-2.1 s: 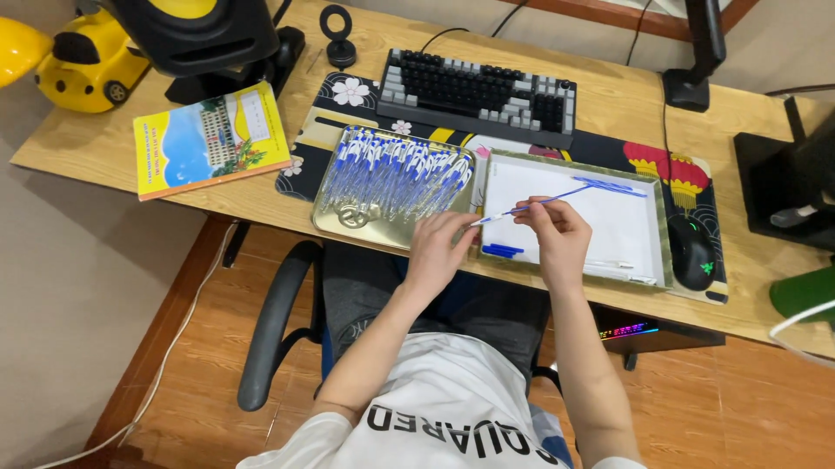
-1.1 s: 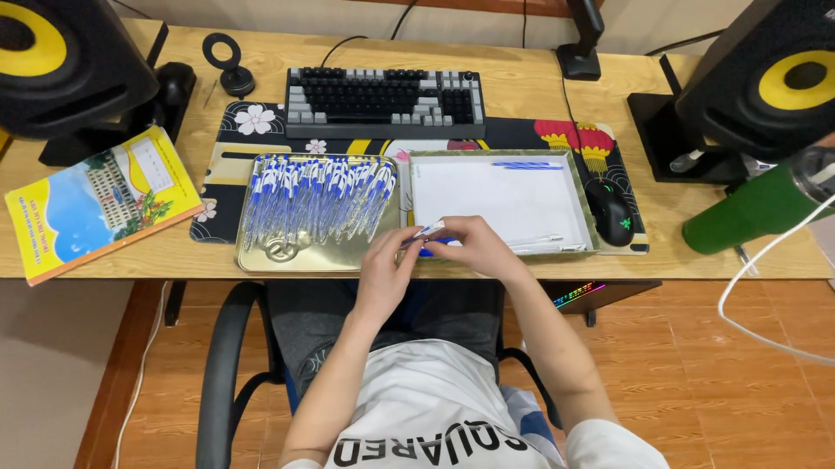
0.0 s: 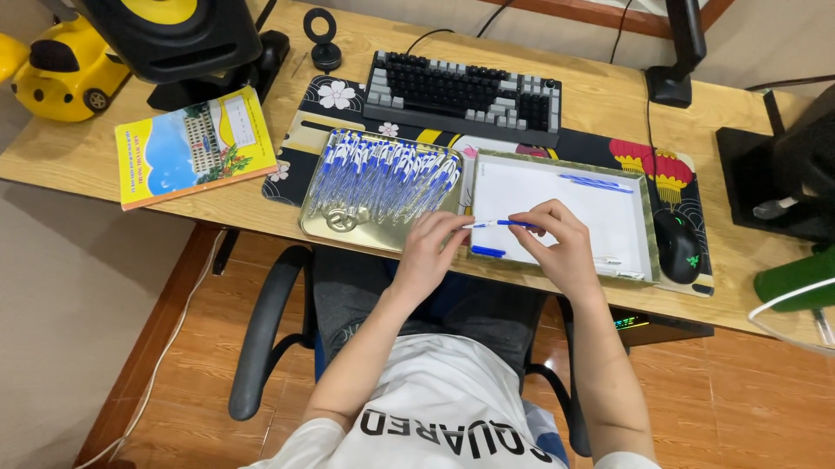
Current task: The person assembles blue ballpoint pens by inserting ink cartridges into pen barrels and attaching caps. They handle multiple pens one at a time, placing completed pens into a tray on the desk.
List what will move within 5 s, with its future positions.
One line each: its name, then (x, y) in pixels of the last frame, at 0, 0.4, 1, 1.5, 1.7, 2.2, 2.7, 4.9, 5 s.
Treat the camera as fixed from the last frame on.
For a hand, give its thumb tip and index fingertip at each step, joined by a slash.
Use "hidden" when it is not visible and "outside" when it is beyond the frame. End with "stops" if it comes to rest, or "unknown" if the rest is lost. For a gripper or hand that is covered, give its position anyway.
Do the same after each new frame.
clear pen barrel with white clip: (472, 225) (474, 228) (479, 228) (477, 223) (474, 223) (483, 224) (477, 224) (411, 188) (378, 167)
left hand: (464, 233)/(473, 220) (466, 234)/(475, 223) (471, 236)/(482, 227) (472, 232)/(470, 221) (469, 230)/(466, 222) (478, 232)/(466, 194) (475, 234)/(472, 215) (422, 207)/(414, 170) (388, 190)/(376, 157)
right hand: (510, 228)/(508, 217) (509, 229)/(505, 223) (566, 226)/(565, 166) (511, 262)/(489, 283) (459, 293)/(461, 317) (505, 256)/(522, 213) (437, 315)/(427, 312) outside/(547, 452) (555, 457)/(575, 445)

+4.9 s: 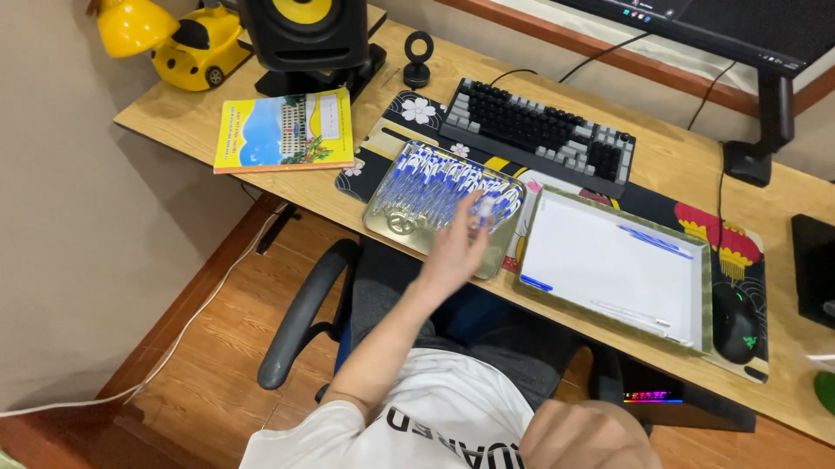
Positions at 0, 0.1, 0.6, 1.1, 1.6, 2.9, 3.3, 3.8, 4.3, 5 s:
clear pen barrel with white clip: (480, 212) (451, 186) hidden hidden hidden hidden hidden hidden hidden hidden
clear pen barrel with white clip: hidden hidden (656, 304) (656, 304) (635, 307) (501, 262) (499, 255) (509, 254) (517, 260) (520, 259)
left hand: (486, 232)/(486, 195) (455, 210)/(451, 177) (523, 433)/(546, 429) (554, 320)/(538, 325) (548, 296)/(554, 287) (506, 256)/(499, 249) (507, 252)/(496, 239) (516, 262)/(507, 250) (523, 270)/(516, 257) (523, 272)/(517, 259)
right hand: outside outside outside (599, 378)/(573, 367) (635, 313)/(634, 310) (607, 250)/(602, 248) (547, 212)/(553, 214) (551, 225)/(546, 217) (540, 251)/(535, 243) (658, 255)/(661, 250)

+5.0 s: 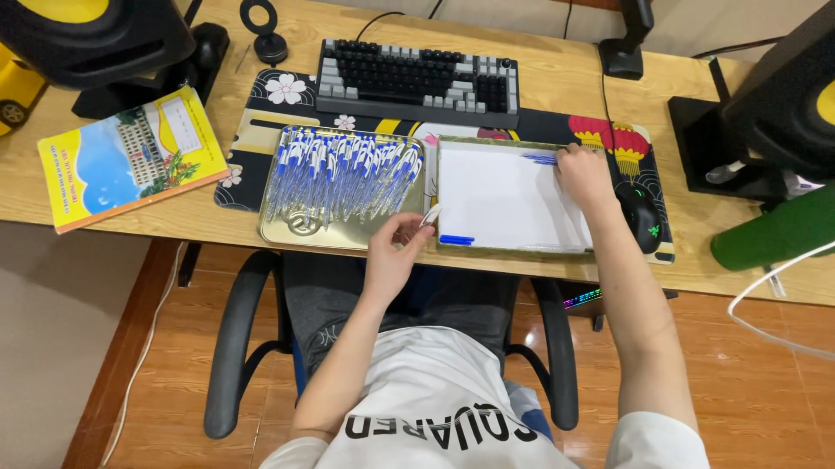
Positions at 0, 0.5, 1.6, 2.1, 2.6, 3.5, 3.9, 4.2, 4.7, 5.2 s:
clear pen barrel with white clip: (427, 219) (420, 217) (421, 225) (423, 228) (415, 237) (419, 235) (425, 234) (441, 232) (432, 218) (454, 247)
blue ink cartridge: (555, 156) (517, 161) hidden hidden hidden hidden hidden hidden hidden hidden
left hand: (433, 231)/(425, 219) (428, 227)/(418, 215) (431, 234)/(424, 219) (433, 236)/(426, 222) (432, 239)/(430, 224) (428, 239)/(426, 226) (426, 238)/(427, 227) (439, 238)/(444, 228) (430, 224)/(432, 210) (457, 244)/(452, 214)
right hand: (562, 168)/(563, 163) (522, 180)/(505, 168) (457, 242)/(455, 234) (468, 230)/(462, 220) (462, 227)/(453, 216) (452, 223)/(454, 214) (447, 231)/(449, 216) (475, 212)/(477, 173) (487, 235)/(467, 259) (504, 246)/(525, 177)

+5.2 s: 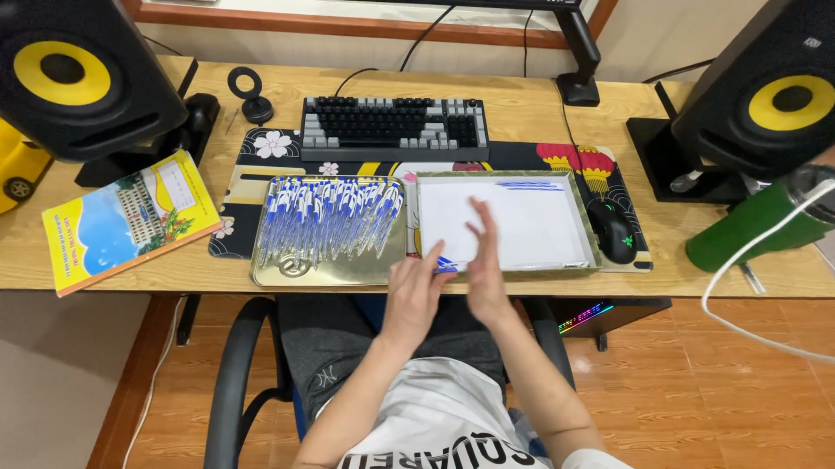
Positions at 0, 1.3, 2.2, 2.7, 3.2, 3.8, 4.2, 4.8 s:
clear pen barrel with white clip: (441, 271) (439, 252) (406, 233) hidden hidden hidden hidden hidden
left hand: (445, 269)/(436, 241) (437, 259)/(430, 247) (396, 251)/(397, 240) (280, 220)/(275, 212) (380, 256)/(373, 251) (407, 229)/(400, 218) (407, 226)/(398, 215) (421, 235)/(423, 217)
right hand: (486, 264)/(498, 201) (398, 375)/(405, 374) (396, 372)/(392, 369) (394, 375)/(388, 370) (484, 249)/(481, 251) (467, 252)/(462, 253) (465, 254)/(460, 253) (467, 245)/(466, 244)

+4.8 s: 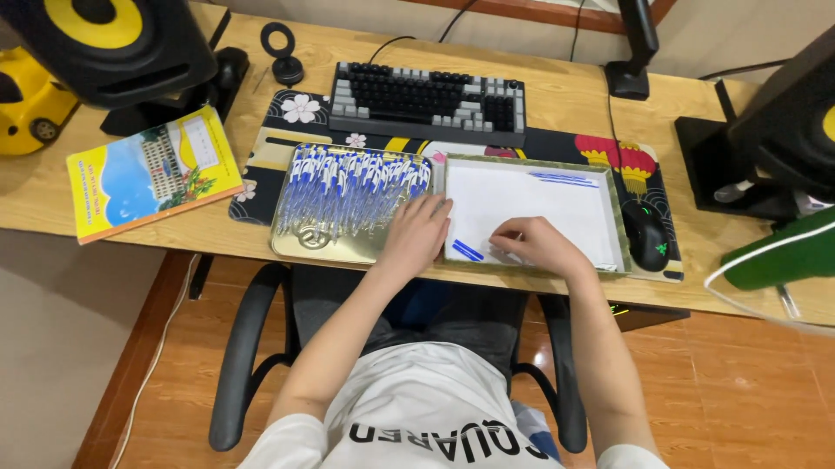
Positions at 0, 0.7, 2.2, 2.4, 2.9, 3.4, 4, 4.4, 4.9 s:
clear pen barrel with white clip: hidden hidden hidden hidden hidden hidden (580, 251) (442, 219) (395, 259)
left hand: (446, 222)/(449, 203) (427, 217)/(426, 198) (395, 205)/(389, 189) (383, 198)/(384, 185) (399, 207)/(400, 193) (479, 260)/(480, 244) (482, 265)/(469, 259) (448, 230)/(450, 206) (412, 246)/(413, 233)
right hand: (494, 238)/(492, 236) (501, 229)/(496, 225) (467, 255)/(464, 243) (469, 254)/(465, 241) (470, 254)/(467, 245) (500, 237)/(496, 231) (566, 252)/(569, 250) (471, 209)/(466, 198) (467, 184)/(461, 182)

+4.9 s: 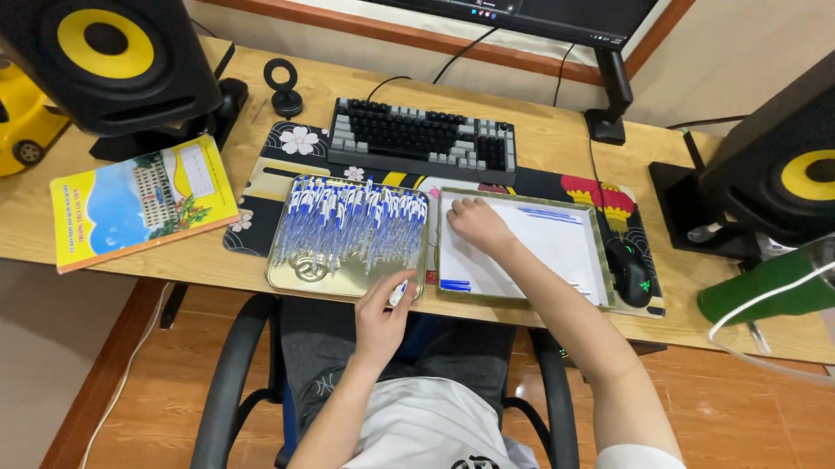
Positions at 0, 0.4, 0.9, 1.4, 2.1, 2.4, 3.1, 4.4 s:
clear pen barrel with white clip: (398, 294) (434, 286) (447, 291) (445, 289) (439, 285) (419, 288) stops
blue ink cartridge: hidden hidden hidden hidden (543, 213) (510, 247) (480, 268) hidden
left hand: (415, 282)/(417, 269) (453, 291)/(449, 270) (449, 297)/(455, 280) (450, 296)/(454, 278) (449, 291)/(448, 274) (441, 289)/(433, 278) (438, 291)/(430, 283) (440, 293)/(433, 288)
right hand: (461, 218)/(455, 216) (461, 220)/(454, 210) (466, 291)/(466, 282) (483, 265)/(477, 252) (546, 218)/(547, 210) (503, 243)/(500, 235) (453, 279)/(447, 282) (454, 285)/(451, 277)

